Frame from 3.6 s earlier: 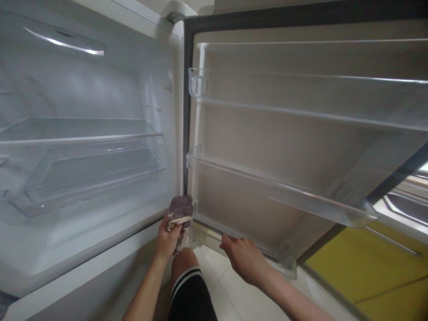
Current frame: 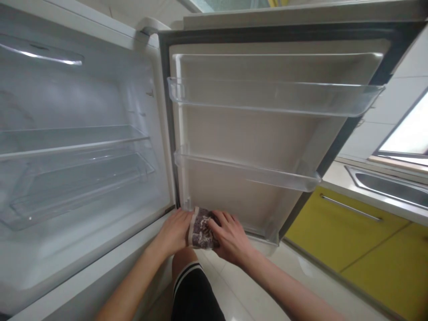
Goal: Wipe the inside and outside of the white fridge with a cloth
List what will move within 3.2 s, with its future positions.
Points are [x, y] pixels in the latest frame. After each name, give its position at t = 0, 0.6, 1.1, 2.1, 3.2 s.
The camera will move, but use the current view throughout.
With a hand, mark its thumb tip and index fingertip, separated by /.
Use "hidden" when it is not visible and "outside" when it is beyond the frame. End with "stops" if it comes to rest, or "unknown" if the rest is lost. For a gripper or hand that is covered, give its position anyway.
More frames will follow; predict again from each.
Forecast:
brown patterned cloth: [201, 228] [221, 233] [221, 231] [180, 224] [232, 243]
white fridge door with clear shelves: hidden [260, 149] [257, 149] [257, 146] [251, 138]
right hand: [215, 241]/[208, 223] [224, 236]/[222, 232] [228, 227]/[223, 230] [203, 228]/[192, 229] [246, 240]/[239, 242]

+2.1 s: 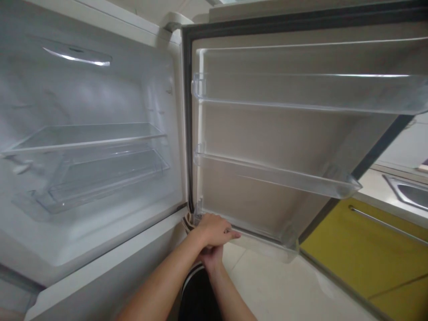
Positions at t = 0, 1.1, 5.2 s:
brown patterned cloth: [191, 222] [243, 248] [193, 172]
white fridge door with clear shelves: [278, 147] [272, 139] hidden
left hand: [240, 235]/[228, 237] [239, 235]/[224, 237] [196, 163]/[185, 156]
right hand: [214, 229]/[203, 229] [259, 247]/[251, 249] unknown

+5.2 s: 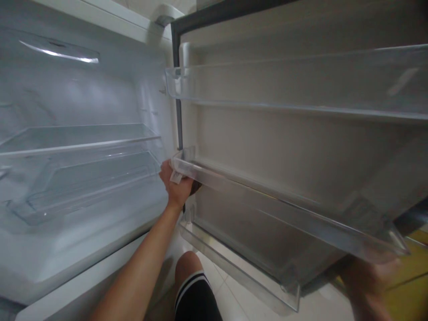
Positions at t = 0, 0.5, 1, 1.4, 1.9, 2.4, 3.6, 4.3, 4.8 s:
brown patterned cloth: [187, 179] [212, 199] [274, 229] [222, 195] [263, 235] [227, 236] hidden [334, 238] outside
white fridge door with clear shelves: hidden hidden [279, 156] [274, 155] [269, 156] [266, 154] [270, 163] [264, 156] [267, 153]
left hand: [191, 170]/[178, 161] [203, 196]/[194, 183] [304, 252]/[306, 247] [222, 205]/[221, 188] [257, 233]/[273, 233] [230, 235]/[235, 235] [273, 205]/[276, 177] [278, 177]/[256, 179] [279, 178]/[255, 180]

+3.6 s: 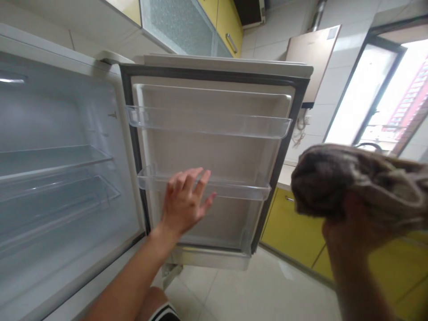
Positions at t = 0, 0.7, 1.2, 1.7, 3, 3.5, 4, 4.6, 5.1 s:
brown patterned cloth: [354, 185] [262, 213] [295, 107] [274, 200] [271, 212] [314, 95] [294, 81] [272, 67] [246, 70]
left hand: [212, 194]/[210, 175] [215, 176]/[203, 181] [215, 176]/[203, 182] [212, 180]/[199, 185] [210, 182]/[197, 187] [208, 184]/[197, 189] [211, 186]/[201, 187] [209, 187]/[197, 191] [214, 186]/[202, 186]
right hand: [341, 188]/[388, 181] [259, 215]/[264, 205] [291, 111]/[298, 101] [270, 203]/[277, 192] [263, 211]/[276, 200] [296, 103]/[316, 81] unknown

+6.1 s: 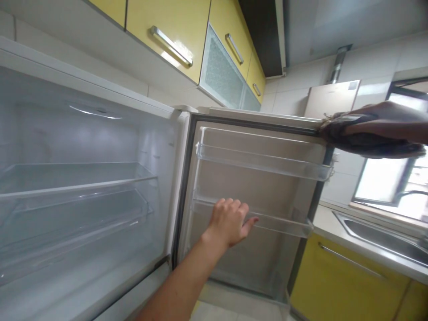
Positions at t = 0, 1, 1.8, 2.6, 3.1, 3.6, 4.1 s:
brown patterned cloth: [368, 137] [289, 161] [291, 162] [287, 160] [225, 150] [283, 161] [234, 152]
white fridge door with clear shelves: [251, 201] [251, 205] [247, 203] [243, 196] [244, 194] [242, 192] [242, 191]
right hand: [335, 130]/[333, 124] [275, 159]/[270, 160] [279, 163]/[268, 159] [280, 159]/[272, 156] [213, 151]/[211, 149] [273, 161]/[264, 157] [227, 155]/[223, 151]

